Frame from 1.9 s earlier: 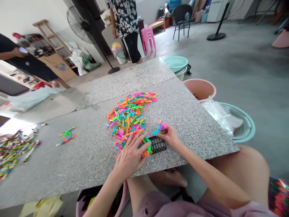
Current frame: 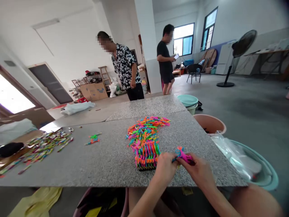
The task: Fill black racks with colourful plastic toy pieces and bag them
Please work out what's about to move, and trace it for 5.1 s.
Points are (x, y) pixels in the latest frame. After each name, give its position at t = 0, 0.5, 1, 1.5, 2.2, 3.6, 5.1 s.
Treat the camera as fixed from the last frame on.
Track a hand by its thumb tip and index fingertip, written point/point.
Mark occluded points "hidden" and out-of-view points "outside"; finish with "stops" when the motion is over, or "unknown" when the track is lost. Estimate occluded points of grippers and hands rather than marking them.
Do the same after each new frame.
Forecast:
pink and blue plastic toy gun: (182, 156) (187, 152) (189, 148) (192, 152) (200, 154) (199, 160) (199, 162)
left hand: (178, 163)/(180, 168) (183, 157)/(185, 162) (187, 152)/(190, 153) (198, 157)/(195, 160) (204, 155)/(202, 155) (197, 158)/(198, 162) (202, 160)/(199, 162)
right hand: (179, 158)/(183, 165) (185, 152)/(191, 162) (194, 147)/(191, 154) (195, 149)/(197, 153) (208, 163)/(206, 158) (207, 164)/(203, 159) (206, 165)/(203, 161)

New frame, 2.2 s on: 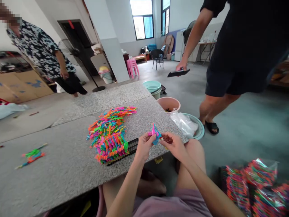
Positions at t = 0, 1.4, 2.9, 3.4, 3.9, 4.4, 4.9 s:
pink and blue plastic toy gun: (155, 134) (155, 139) (155, 141) (154, 141) (149, 139) (142, 142) (142, 138)
left hand: (157, 134)/(158, 135) (154, 138)/(155, 142) (156, 139)/(155, 141) (156, 140)/(155, 141) (152, 139)/(151, 139) (144, 141)/(145, 143) (125, 141)/(124, 133)
right hand: (160, 140)/(160, 136) (160, 140)/(158, 137) (160, 142)/(158, 139) (159, 142)/(157, 140) (153, 141)/(152, 141) (145, 141)/(147, 144) (145, 141)/(146, 142)

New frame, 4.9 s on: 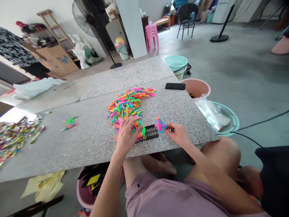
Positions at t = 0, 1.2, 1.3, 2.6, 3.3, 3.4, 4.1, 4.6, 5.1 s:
pink and blue plastic toy gun: (161, 126) (153, 122) (153, 123) (146, 126) (146, 127) (145, 126) hidden hidden hidden
pink and blue plastic toy gun: hidden hidden hidden hidden hidden hidden (153, 113) (159, 130) (157, 129)
right hand: (164, 130)/(166, 131) (155, 127)/(154, 124) (155, 128)/(153, 123) (146, 128)/(142, 124) (145, 128)/(142, 124) (144, 128)/(142, 127) (160, 111)/(159, 113) (152, 134)/(153, 132) (152, 135)/(155, 133)

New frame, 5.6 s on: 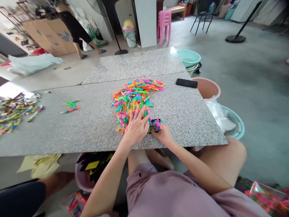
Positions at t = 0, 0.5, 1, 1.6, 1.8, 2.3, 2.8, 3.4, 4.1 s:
pink and blue plastic toy gun: (157, 125) (150, 124) hidden hidden hidden hidden hidden hidden hidden
green and blue plastic toy gun: hidden hidden (153, 106) (167, 109) (163, 109) (161, 114) (165, 112) (168, 112) (169, 113)
left hand: (147, 122)/(153, 114) (155, 128)/(155, 117) (152, 127)/(153, 118) (155, 131)/(153, 118) (157, 121)/(148, 103) (166, 120)/(163, 117) (166, 118)/(169, 118) (172, 120)/(172, 122) (167, 121)/(170, 121)
right hand: (152, 130)/(154, 132) (150, 129)/(149, 130) (158, 107)/(157, 109) (167, 113)/(171, 109) (166, 115)/(171, 110) (161, 117)/(169, 120) (163, 113)/(169, 119) (165, 116)/(173, 121) (163, 116)/(173, 122)

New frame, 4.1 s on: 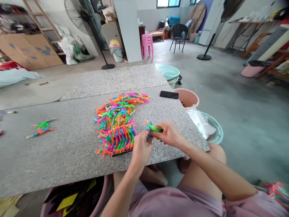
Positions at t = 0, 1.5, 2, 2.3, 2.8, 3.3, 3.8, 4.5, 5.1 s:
green and blue plastic toy gun: (153, 128) (153, 131) (155, 133) (157, 132) (156, 133) (156, 134) (157, 132) (157, 136) (154, 128)
left hand: (151, 137)/(155, 136) (152, 130)/(153, 135) (153, 131)/(153, 134) (155, 131)/(155, 131) (154, 131)/(156, 133) (152, 132)/(155, 135) (156, 130)/(156, 132) (160, 140)/(158, 140) (139, 139)/(141, 130)
right hand: (146, 132)/(157, 138) (160, 133)/(157, 130) (161, 134)/(157, 132) (163, 137)/(159, 132) (163, 141)/(159, 136) (165, 142)/(159, 136) (162, 140)/(158, 134) (162, 139)/(161, 141) (149, 132)/(149, 131)

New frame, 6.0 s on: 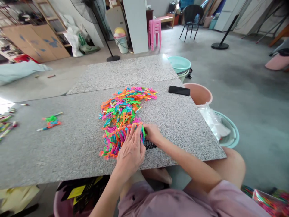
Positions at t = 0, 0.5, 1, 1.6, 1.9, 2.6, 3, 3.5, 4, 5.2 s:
blue plastic toy gun: hidden hidden hidden (147, 108) (161, 115) (149, 139) (145, 141) hidden hidden hidden
orange and pink plastic toy gun: hidden hidden hidden hidden hidden hidden hidden hidden (154, 118) (146, 130)
orange plastic toy piece: hidden hidden hidden hidden hidden hidden hidden hidden (151, 113) (159, 113)
left hand: (141, 143)/(142, 126) (140, 144)/(142, 126) (144, 141)/(143, 131) (144, 143)/(143, 133) (144, 142)/(144, 132) (141, 147)/(146, 133) (145, 146)/(146, 135) (145, 145)/(144, 136) (146, 143)/(145, 134) (147, 144)/(148, 129)
right hand: (144, 133)/(142, 133) (144, 133)/(141, 132) (140, 134)/(138, 134) (150, 111)/(150, 110) (167, 116)/(165, 115) (147, 147)/(148, 147) (147, 147)/(146, 145) (141, 99)/(138, 98) (162, 121)/(159, 118) (143, 132)/(143, 130)

